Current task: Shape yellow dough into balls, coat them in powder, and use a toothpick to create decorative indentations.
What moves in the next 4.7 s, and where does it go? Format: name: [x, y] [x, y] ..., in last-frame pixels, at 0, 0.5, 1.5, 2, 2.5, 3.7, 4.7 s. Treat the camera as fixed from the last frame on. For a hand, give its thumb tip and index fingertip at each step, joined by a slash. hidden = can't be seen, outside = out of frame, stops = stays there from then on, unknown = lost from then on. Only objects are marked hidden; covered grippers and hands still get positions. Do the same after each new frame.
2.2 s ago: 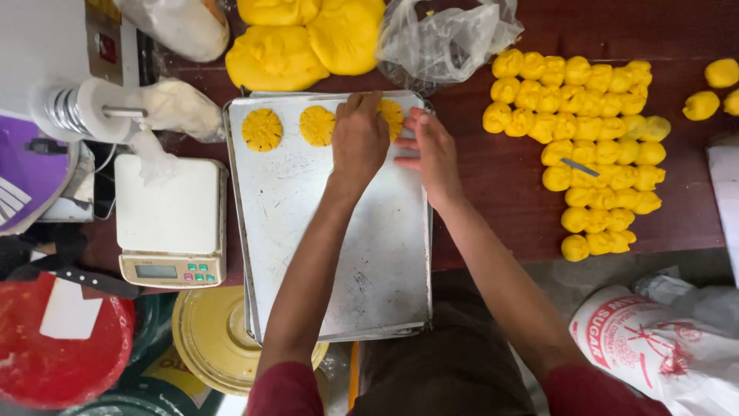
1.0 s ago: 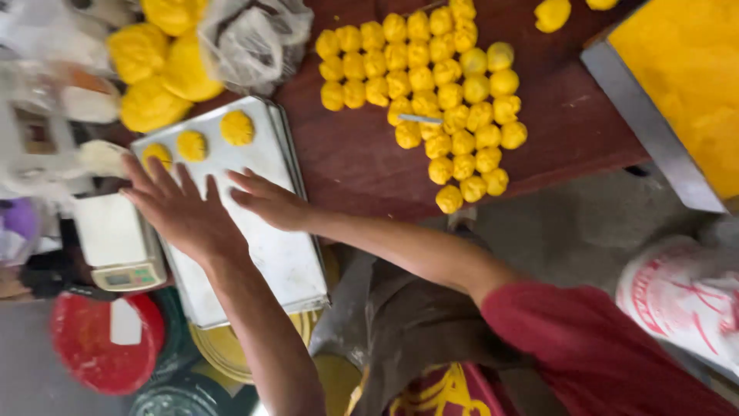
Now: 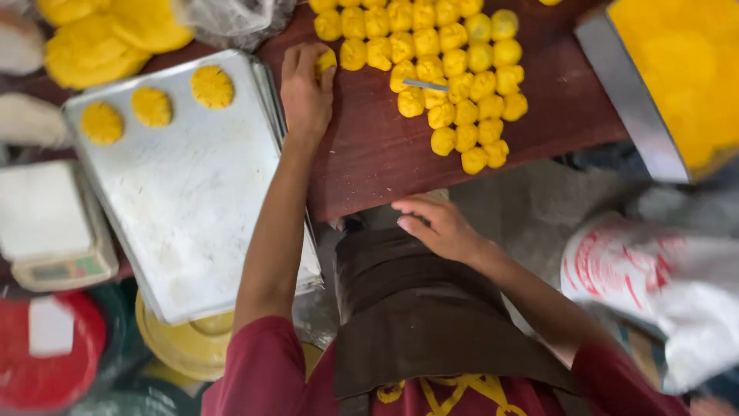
yellow dough piece: [326, 59] [318, 228] [389, 252] [366, 240] [355, 242] [290, 314] [306, 173]
yellow dough ball: [448, 155] [448, 155] [448, 155] [410, 174] [388, 185] outside outside
left hand: [331, 70]/[322, 49] [300, 233]/[310, 213] [393, 258]/[386, 250] [363, 244]/[361, 233] [348, 248]/[347, 238] [273, 325]/[285, 310] [329, 192]/[281, 149]
right hand: [405, 219]/[399, 202] [462, 142]/[443, 142] [395, 153]/[395, 145] [411, 175]/[400, 163] [404, 175]/[402, 173] [304, 258]/[269, 229] [355, 167]/[352, 150]

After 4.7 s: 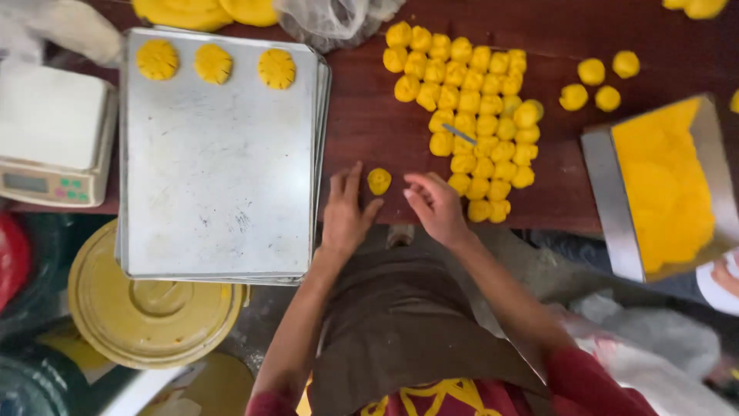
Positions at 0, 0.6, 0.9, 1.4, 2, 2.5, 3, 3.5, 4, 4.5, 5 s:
yellow dough piece: [379, 180] [394, 177] [396, 184] [387, 168] [400, 171] [394, 177] [399, 165] [392, 168] [384, 179] [406, 175] [387, 164]
left hand: [387, 199]/[371, 158] [391, 179]/[392, 166] [391, 183]/[392, 178] [382, 176]/[384, 161] [399, 172]/[396, 168] [388, 174]/[387, 169] [396, 169]/[395, 163] [381, 173]/[382, 164] [370, 192]/[373, 180] [415, 173]/[414, 159] [402, 202]/[407, 178]
right hand: [409, 189]/[410, 176] [403, 182]/[405, 172] [403, 184]/[406, 180] [397, 181]/[400, 163] [406, 178]/[409, 168] [401, 176]/[404, 170] [406, 168]/[410, 162] [395, 155]/[402, 146] [359, 136]/[359, 105] [485, 194]/[468, 184] [462, 180]/[452, 171]

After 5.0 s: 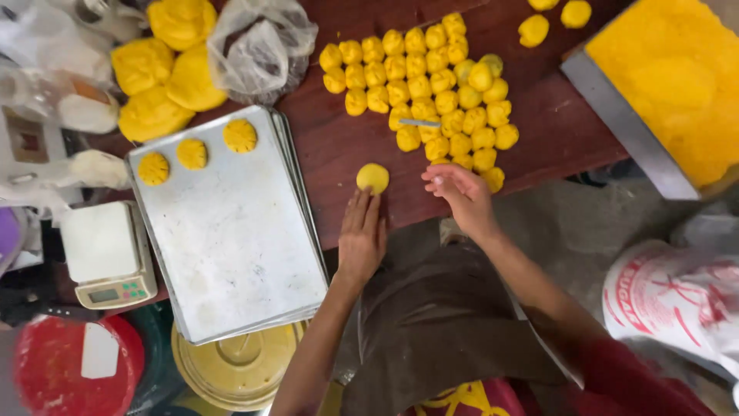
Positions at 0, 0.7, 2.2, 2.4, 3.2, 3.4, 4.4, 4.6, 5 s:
yellow dough piece: [372, 178] [372, 178] [400, 178] [401, 177] [383, 175] [397, 171] [390, 178] [393, 172] [409, 181]
thin metal blade: [420, 122] [420, 122] [452, 125] [462, 123] [418, 176] [429, 174] [433, 168] [451, 164] [438, 170]
left hand: [389, 218]/[385, 195] [394, 193]/[380, 165] [390, 181]/[394, 171] [398, 175]/[398, 164] [385, 176]/[383, 152] [401, 172]/[393, 148] [394, 181]/[389, 150] [399, 178]/[399, 157] [420, 186]/[411, 150]
right hand: [439, 181]/[429, 173] [418, 214]/[411, 206] [460, 134]/[460, 121] [467, 131]/[469, 119] [415, 174]/[409, 170] [429, 174]/[425, 176] [429, 174]/[428, 171] [448, 168]/[448, 166] [448, 172]/[446, 172]

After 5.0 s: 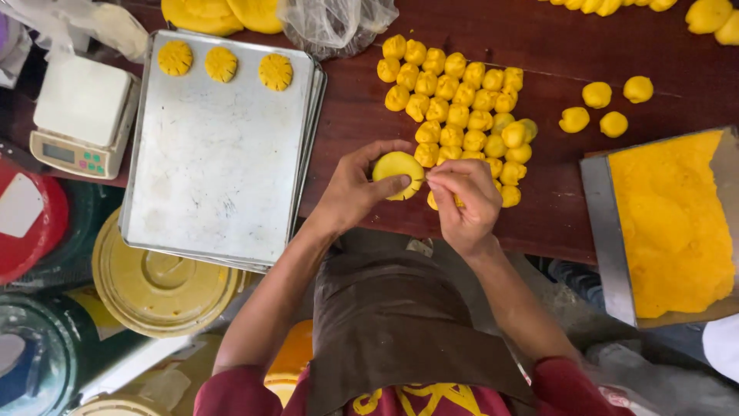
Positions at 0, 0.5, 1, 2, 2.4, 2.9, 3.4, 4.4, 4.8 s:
yellow dough piece: [397, 176] [379, 173] [385, 178] [385, 179] [396, 187] [386, 192] [388, 188] [386, 188] [399, 181]
thin metal blade: [424, 179] [418, 178] [437, 181] [434, 189] [429, 182] [407, 191] [429, 196] [404, 189] [441, 176]
left hand: [407, 181]/[409, 149] [381, 171]/[392, 153] [391, 176]/[396, 147] [387, 179]/[401, 161] [404, 192]/[411, 156] [391, 190]/[403, 169] [393, 187]/[408, 170] [392, 186]/[402, 156] [395, 185]/[405, 155]
right hand: [434, 178]/[434, 175] [420, 176]/[419, 172] [436, 178]/[434, 175] [434, 184]/[434, 180] [437, 186]/[435, 181] [414, 188]/[411, 185] [435, 194]/[432, 189] [410, 184]/[406, 182] [444, 177]/[444, 171]

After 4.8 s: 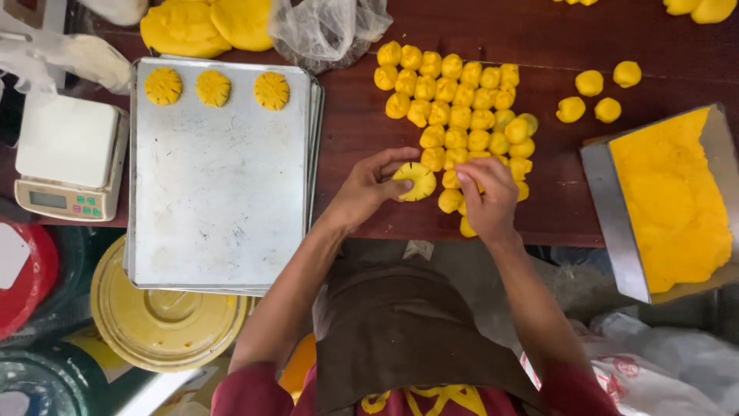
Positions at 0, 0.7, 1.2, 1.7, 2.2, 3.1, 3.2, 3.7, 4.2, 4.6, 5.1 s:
yellow dough piece: [413, 181] [408, 190] [488, 248] [628, 332] [631, 325] [665, 280] [702, 282] [603, 224] [601, 221] [599, 223] [628, 226]
left hand: [410, 187]/[418, 154] [397, 193]/[402, 169] [483, 231]/[486, 210] [605, 277]/[638, 220] [564, 232]/[586, 219] [588, 230]/[601, 224] [586, 209]/[595, 206] [606, 194]/[615, 184] [602, 198]/[605, 185] [600, 189]/[601, 178] [604, 212]/[602, 212]
right hand: [461, 173]/[460, 167] [423, 192]/[419, 181] [499, 253]/[495, 243] [623, 336]/[627, 334] [632, 332]/[630, 329] [666, 289]/[674, 287] [700, 290]/[714, 288] [591, 261]/[598, 249] [569, 254]/[590, 220] [599, 235]/[601, 219] [673, 239]/[629, 218]

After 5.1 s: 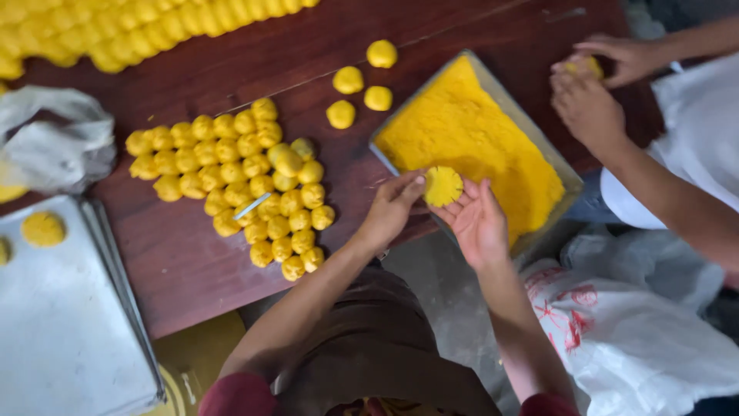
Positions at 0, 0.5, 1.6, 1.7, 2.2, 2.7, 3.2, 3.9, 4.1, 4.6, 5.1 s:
yellow dough piece: [442, 186] [248, 239] outside stops
yellow dough ball: [262, 254] [262, 254] [262, 254] [262, 254] [262, 254] [262, 254] [266, 245] [176, 291] [184, 283] [198, 273] [204, 271]
left hand: [419, 180]/[429, 176] [244, 237]/[252, 222] outside outside outside outside [269, 260]/[258, 241] [162, 312]/[144, 296] [166, 299]/[162, 292] [181, 292]/[171, 272] [171, 293]/[156, 272]
right hand: [489, 180]/[448, 174] [275, 220]/[264, 213] outside/[5, 286] outside/[6, 287] [28, 300]/[30, 282] [170, 318]/[168, 296] [344, 227]/[339, 214] [179, 307]/[172, 290] [168, 304]/[159, 288] [192, 293]/[181, 270] [197, 283]/[187, 265]

